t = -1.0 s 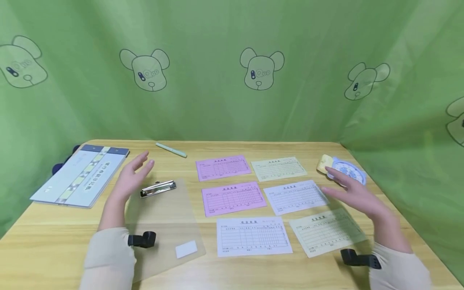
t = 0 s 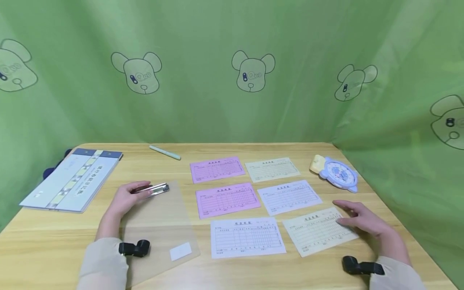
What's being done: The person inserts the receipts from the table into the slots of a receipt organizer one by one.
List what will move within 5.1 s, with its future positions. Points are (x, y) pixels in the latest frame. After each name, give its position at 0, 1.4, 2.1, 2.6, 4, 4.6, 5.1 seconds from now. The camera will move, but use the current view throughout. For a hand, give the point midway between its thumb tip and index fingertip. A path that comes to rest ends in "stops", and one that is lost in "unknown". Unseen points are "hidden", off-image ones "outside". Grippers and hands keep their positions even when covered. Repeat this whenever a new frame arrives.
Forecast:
pale yellow receipt: (320, 230) (320, 225) (328, 218) (311, 198) (197, 197) (171, 211) (159, 213)
right hand: (345, 210) (346, 208) (359, 209) (347, 193) (233, 181) (207, 193) (196, 197)

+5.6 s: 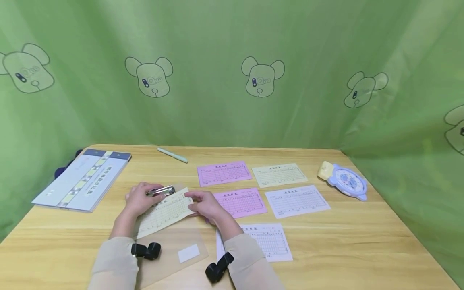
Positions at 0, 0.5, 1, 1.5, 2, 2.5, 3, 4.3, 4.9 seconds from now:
pale yellow receipt: (165, 213) (165, 212) (166, 211) (164, 210) (162, 207) (160, 205) (156, 204) stops
right hand: (198, 200) (199, 199) (199, 199) (197, 197) (197, 196) (198, 194) (194, 193) (194, 195) (208, 191)

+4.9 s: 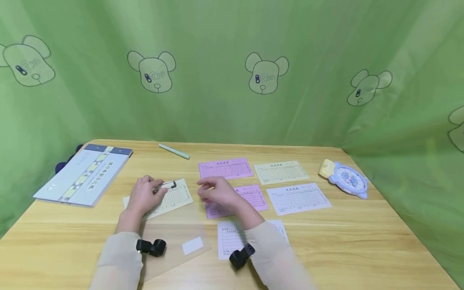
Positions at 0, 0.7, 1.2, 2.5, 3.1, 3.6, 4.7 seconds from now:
right hand: (210, 188) (270, 189) (291, 204) (285, 227) (287, 229) (288, 230) (284, 219)

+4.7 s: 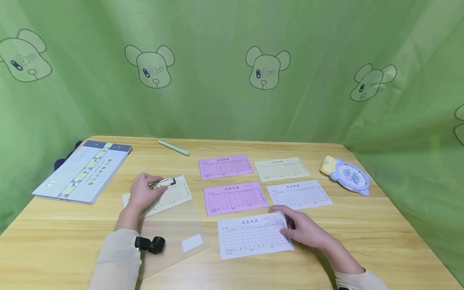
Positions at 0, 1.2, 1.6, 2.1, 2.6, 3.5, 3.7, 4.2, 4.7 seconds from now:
white receipt: (254, 234) (253, 234) (252, 228) (215, 212) (190, 207) (165, 204) (165, 204) (165, 203) (162, 199)
right hand: (285, 217) (287, 219) (287, 209) (254, 196) (227, 194) (200, 198) (200, 199) (199, 198) (198, 194)

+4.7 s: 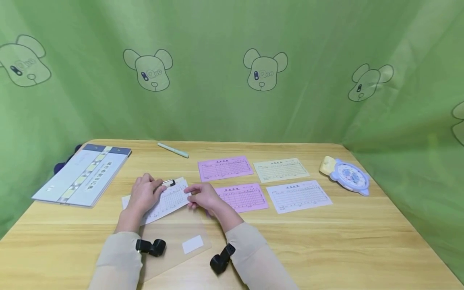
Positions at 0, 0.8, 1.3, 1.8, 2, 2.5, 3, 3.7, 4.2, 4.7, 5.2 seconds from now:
right hand: (198, 195) (196, 192) (198, 192) (215, 186) (228, 182) (277, 172) (319, 173) (330, 182) (327, 184) stops

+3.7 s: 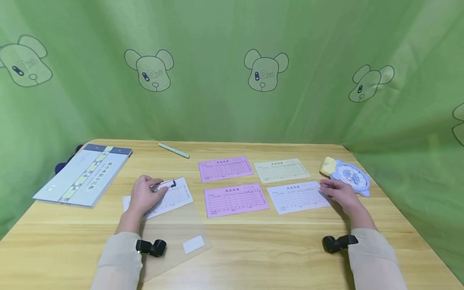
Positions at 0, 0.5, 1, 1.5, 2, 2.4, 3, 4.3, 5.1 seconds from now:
white receipt: (299, 197) (299, 197) (299, 197) (298, 195) (297, 194) (297, 196) (306, 190) (208, 192) (171, 207)
right hand: (331, 183) (327, 185) (325, 187) (326, 186) (325, 187) (327, 187) (339, 186) (245, 179) (212, 196)

